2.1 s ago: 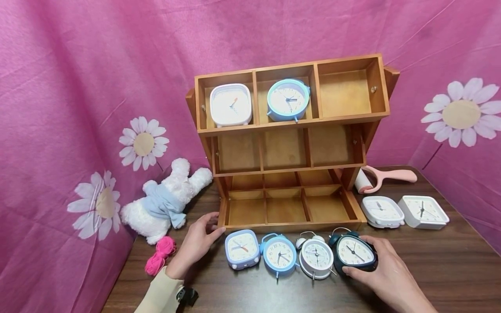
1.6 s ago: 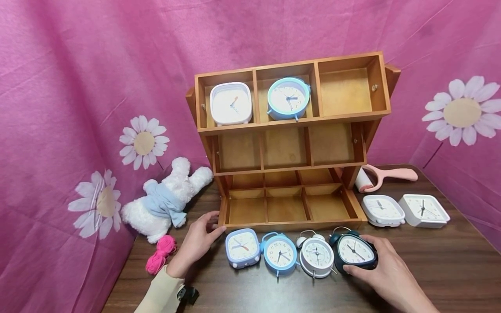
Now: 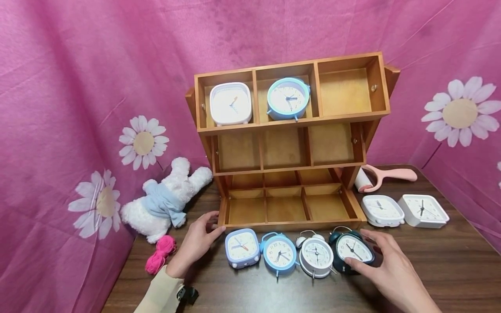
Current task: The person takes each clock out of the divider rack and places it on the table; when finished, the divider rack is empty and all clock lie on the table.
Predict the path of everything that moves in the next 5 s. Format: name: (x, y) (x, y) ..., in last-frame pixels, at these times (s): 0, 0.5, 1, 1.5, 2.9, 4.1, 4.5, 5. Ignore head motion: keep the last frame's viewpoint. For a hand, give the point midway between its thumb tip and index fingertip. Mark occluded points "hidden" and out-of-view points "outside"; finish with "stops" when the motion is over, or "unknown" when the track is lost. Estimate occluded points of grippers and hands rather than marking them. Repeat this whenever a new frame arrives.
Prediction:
right hand: (362, 247) (358, 239) (352, 218) (335, 193) (315, 122) (296, 97) (293, 94) (290, 94)

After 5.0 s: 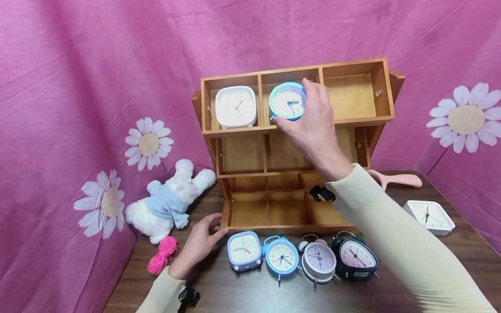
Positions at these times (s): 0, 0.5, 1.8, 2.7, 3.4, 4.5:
large light blue round alarm clock: (288, 102) (288, 99) (305, 102) (328, 126) (361, 153) (387, 210)
right hand: (295, 98) (294, 94) (311, 96) (336, 123) (371, 153) (397, 209)

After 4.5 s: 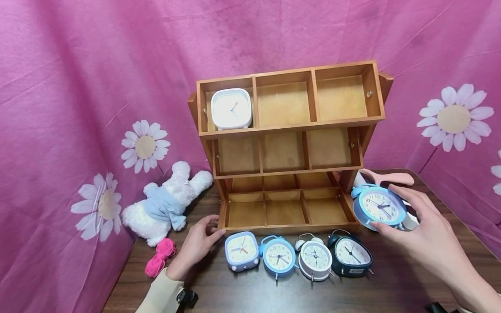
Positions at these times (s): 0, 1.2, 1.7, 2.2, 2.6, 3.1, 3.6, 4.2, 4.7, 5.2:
large light blue round alarm clock: (380, 207) (392, 241) (391, 246) (392, 253) stops
right hand: (389, 206) (402, 243) (405, 250) (405, 254) (407, 255) (409, 255) (410, 251) (408, 246) (395, 229) (365, 209)

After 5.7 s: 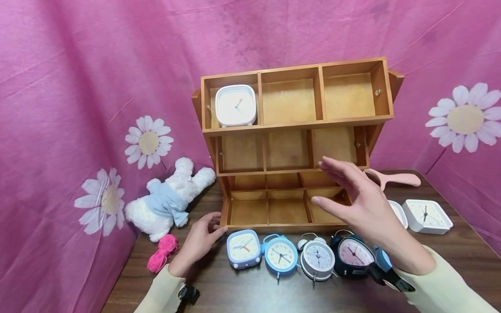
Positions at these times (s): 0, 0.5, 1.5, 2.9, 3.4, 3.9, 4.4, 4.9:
pale lavender rounded square clock: (236, 106) (236, 106) (236, 106) (227, 105) (224, 103) (225, 105) (242, 112) (265, 118)
right hand: (323, 180) (283, 147) (238, 103) (231, 99) (227, 96) (225, 99) (246, 105) (269, 113)

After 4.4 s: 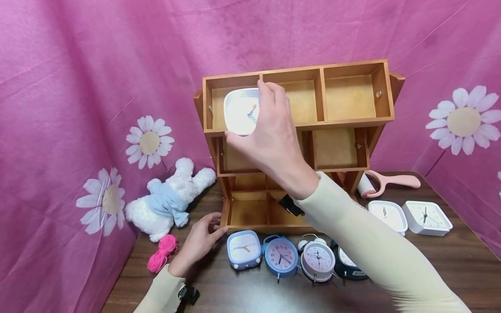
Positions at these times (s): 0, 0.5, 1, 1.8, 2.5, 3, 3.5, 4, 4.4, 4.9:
pale lavender rounded square clock: (243, 112) (266, 119) (309, 134) (344, 165) (374, 186) (398, 202) (418, 222) (439, 238) (450, 250) (450, 259)
right hand: (248, 106) (271, 114) (313, 128) (347, 161) (377, 183) (400, 198) (423, 218) (446, 234) (458, 246) (455, 248)

